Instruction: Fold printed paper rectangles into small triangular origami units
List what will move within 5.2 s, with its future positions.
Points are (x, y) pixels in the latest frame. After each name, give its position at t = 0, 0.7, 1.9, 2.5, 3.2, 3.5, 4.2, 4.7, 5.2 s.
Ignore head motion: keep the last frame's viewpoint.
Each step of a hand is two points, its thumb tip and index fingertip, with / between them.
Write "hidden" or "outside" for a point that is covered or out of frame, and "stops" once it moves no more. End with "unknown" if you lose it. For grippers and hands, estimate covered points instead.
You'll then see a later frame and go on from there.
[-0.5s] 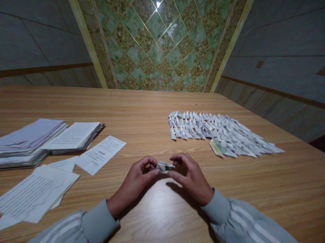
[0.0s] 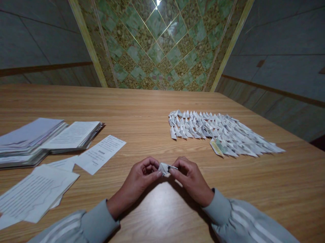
small folded origami paper piece: (166, 169) (166, 168) (162, 177) (168, 171) (166, 168) (166, 167) (166, 170) (168, 169) (169, 167)
left hand: (165, 172)/(160, 171) (165, 173)/(161, 170) (172, 183)/(167, 190) (168, 177)/(171, 183) (170, 174)/(170, 157) (168, 171)/(168, 160) (169, 172)/(172, 162) (166, 169)/(164, 162) (171, 177)/(167, 166)
right hand: (170, 169)/(173, 176) (172, 167)/(178, 172) (167, 174)/(173, 183) (173, 167)/(180, 176) (175, 162)/(174, 176) (170, 167)/(172, 181) (167, 176)/(165, 166) (168, 175)/(166, 162) (170, 173)/(166, 164)

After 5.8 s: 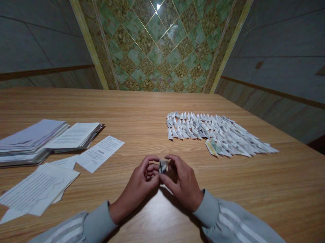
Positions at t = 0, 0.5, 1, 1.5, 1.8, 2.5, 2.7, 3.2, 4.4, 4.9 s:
small folded origami paper piece: (164, 165) (162, 169) (164, 165) (161, 167) (161, 169) (163, 172) (162, 172) (164, 178) (165, 171) (164, 171)
left hand: (163, 175)/(160, 163) (164, 173)/(159, 163) (165, 174)/(162, 166) (161, 172)/(159, 165) (160, 172)/(158, 170) (164, 175)/(160, 173) (162, 175)/(161, 172) (162, 180)/(167, 179) (167, 174)/(162, 179) (166, 175)/(162, 180)
right hand: (163, 173)/(164, 160) (168, 170)/(163, 163) (166, 171)/(165, 159) (168, 169)/(162, 166) (168, 170)/(161, 169) (161, 174)/(162, 170) (162, 172)/(163, 173) (160, 179)/(163, 180) (172, 158)/(168, 169) (167, 168)/(171, 174)

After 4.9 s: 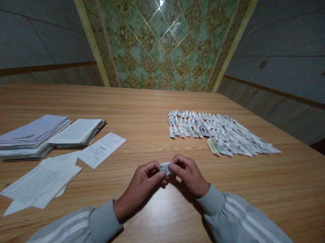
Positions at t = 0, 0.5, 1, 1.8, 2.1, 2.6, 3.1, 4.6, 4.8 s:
small folded origami paper piece: (166, 169) (165, 174) (164, 168) (166, 168) (167, 173) (164, 178) (164, 172) (164, 174) (166, 171)
left hand: (168, 172)/(164, 177) (162, 176)/(166, 178) (168, 174)/(164, 178) (166, 169)/(165, 172) (166, 172)/(166, 176) (164, 171)/(162, 177) (164, 169)/(164, 174) (165, 172)/(164, 177) (163, 169)/(163, 172)
right hand: (169, 165)/(172, 171) (165, 172)/(169, 178) (168, 171)/(172, 173) (169, 164)/(168, 166) (169, 165)/(171, 172) (165, 172)/(167, 180) (165, 170)/(166, 171) (165, 171)/(167, 172) (168, 166)/(170, 169)

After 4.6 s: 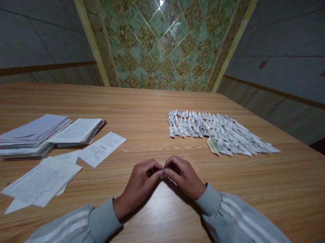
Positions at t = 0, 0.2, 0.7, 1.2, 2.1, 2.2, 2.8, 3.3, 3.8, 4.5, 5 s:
small folded origami paper piece: (164, 173) (165, 170) (167, 168) (164, 171) (165, 173) (165, 172) (163, 176) (162, 169) (163, 167) (163, 165) (165, 163)
left hand: (165, 171)/(164, 176) (163, 168)/(162, 171) (165, 168)/(164, 169) (162, 169)/(162, 176) (164, 171)/(164, 176) (164, 170)/(165, 176) (163, 168)/(163, 178) (158, 161)/(159, 164) (161, 163)/(158, 162) (156, 160)/(152, 157) (163, 167)/(159, 155)
right hand: (164, 170)/(166, 171) (168, 165)/(169, 168) (167, 166)/(168, 169) (165, 168)/(167, 172) (164, 169)/(168, 174) (165, 167)/(168, 173) (165, 169)/(167, 172) (169, 163)/(169, 167) (171, 161)/(171, 165) (165, 173)/(162, 167) (166, 166)/(167, 166)

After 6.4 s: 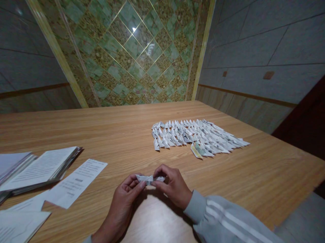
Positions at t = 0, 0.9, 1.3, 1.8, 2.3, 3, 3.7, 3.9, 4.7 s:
small folded origami paper piece: (150, 180) (171, 160) (193, 156) (192, 151) stops
left hand: (147, 182)/(143, 178) (142, 177)/(142, 176) (146, 180)/(145, 180) (147, 183)/(148, 182) (147, 183)/(148, 183) (148, 184)/(150, 183) (71, 196)/(78, 187) (53, 198)/(58, 188) unknown
right hand: (153, 183)/(154, 181) (180, 161)/(176, 158) (198, 159)/(197, 158) (194, 155)/(195, 153) (199, 156)/(201, 156) (200, 149)/(199, 154) (198, 149)/(200, 156) (174, 162)/(179, 171) (148, 195)/(140, 179)

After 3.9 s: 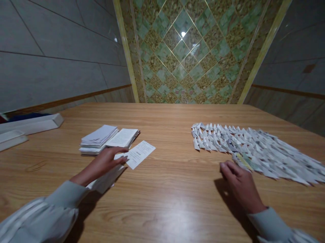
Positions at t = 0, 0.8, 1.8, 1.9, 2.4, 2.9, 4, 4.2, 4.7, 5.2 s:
printed white paper rectangle: (137, 154) hidden (201, 182) (200, 183) (201, 183) (195, 177) stops
right hand: (221, 165)/(225, 176) (189, 185)/(183, 168) (209, 185)/(205, 187) (210, 183)/(205, 186) (209, 189)/(204, 187) (205, 182)/(206, 188) (207, 179)/(211, 182) (207, 179)/(211, 182) (203, 181)/(201, 162) (209, 184)/(207, 163)

